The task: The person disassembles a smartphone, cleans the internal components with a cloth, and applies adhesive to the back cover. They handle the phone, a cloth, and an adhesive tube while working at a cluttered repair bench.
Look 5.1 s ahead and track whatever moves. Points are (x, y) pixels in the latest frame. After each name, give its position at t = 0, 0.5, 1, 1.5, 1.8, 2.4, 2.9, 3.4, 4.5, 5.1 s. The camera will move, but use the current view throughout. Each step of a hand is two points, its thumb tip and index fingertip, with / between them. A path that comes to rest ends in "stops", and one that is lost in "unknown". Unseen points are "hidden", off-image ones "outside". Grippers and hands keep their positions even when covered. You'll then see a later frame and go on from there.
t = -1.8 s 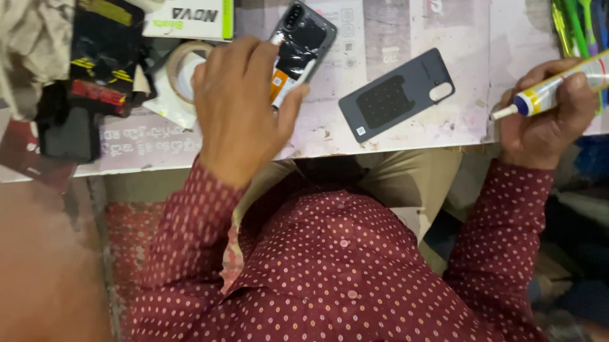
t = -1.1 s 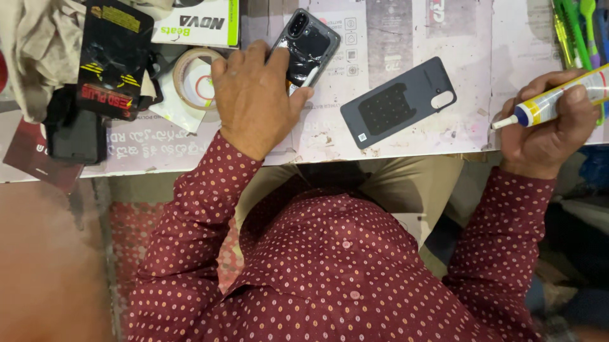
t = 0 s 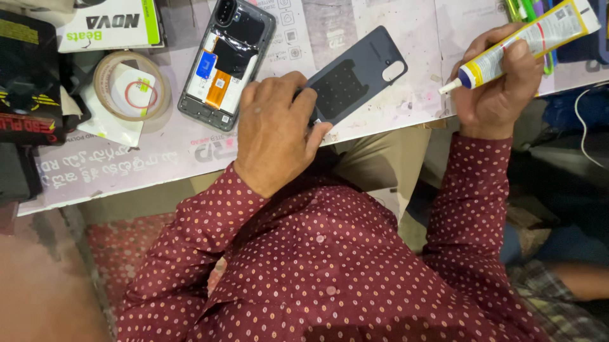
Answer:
yellow adhesive tube: (525, 44) (536, 43) (483, 76) (491, 99) (496, 116) (512, 121) (529, 136) (523, 88) (383, 93) (373, 90)
small white tube cap: (449, 86) (450, 87) (403, 86) (419, 88) (429, 90) (447, 93) (484, 40) stops
left hand: (326, 129)/(313, 97) (391, 58)/(393, 59) (425, 96)/(426, 81) (442, 80)/(409, 96) (463, 92)/(430, 101) (456, 92)/(440, 95) (465, 44)/(493, 26) (313, 149)/(301, 126) (359, 135)/(344, 127) (366, 118)/(371, 105)
right hand: (521, 47)/(492, 46) (531, 48)/(505, 39) (465, 79)/(465, 62) (468, 99)/(477, 76) (477, 112)/(484, 94) (506, 115)/(507, 98) (538, 133)/(525, 110) (509, 92)/(488, 79) (401, 69)/(377, 69) (388, 68)/(364, 62)

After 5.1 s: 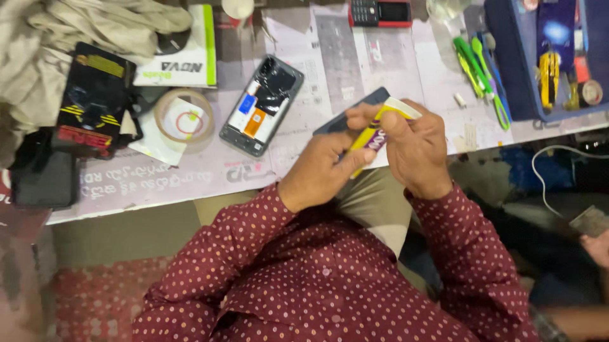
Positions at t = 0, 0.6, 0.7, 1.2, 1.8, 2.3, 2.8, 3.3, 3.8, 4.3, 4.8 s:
yellow adhesive tube: (377, 135) (392, 122) (405, 117) (395, 135) (374, 148) (367, 154) (370, 153) (369, 150) (364, 149) (367, 152) (367, 153)
left hand: (371, 155)/(373, 148) (367, 152)/(361, 146) (344, 155)/(337, 133) (327, 193)/(320, 165) (327, 187)/(321, 165) (325, 185)/(320, 165) (323, 185)/(319, 164) (317, 181)/(320, 167) stops
right hand: (390, 119)/(370, 114) (389, 127)/(371, 113) (409, 116)/(391, 112) (423, 118)/(387, 126) (357, 149)/(368, 136) (349, 158)/(355, 143) (352, 156)/(361, 139) (351, 151)/(362, 137) (346, 151)/(356, 136) (347, 153)/(358, 140) (348, 153)/(359, 140)

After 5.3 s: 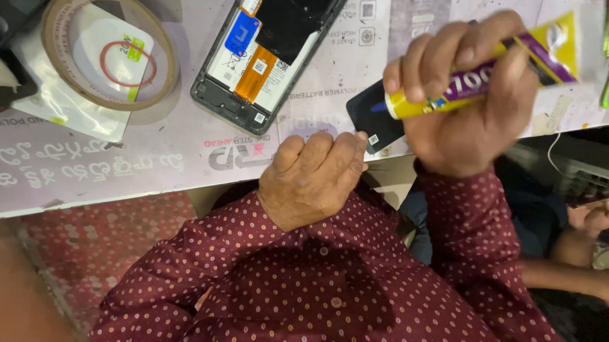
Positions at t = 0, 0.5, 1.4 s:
yellow adhesive tube: (476, 78) (447, 64) (446, 65)
right hand: (522, 54)/(467, 70) (482, 27)/(434, 69) (468, 35)/(433, 74)

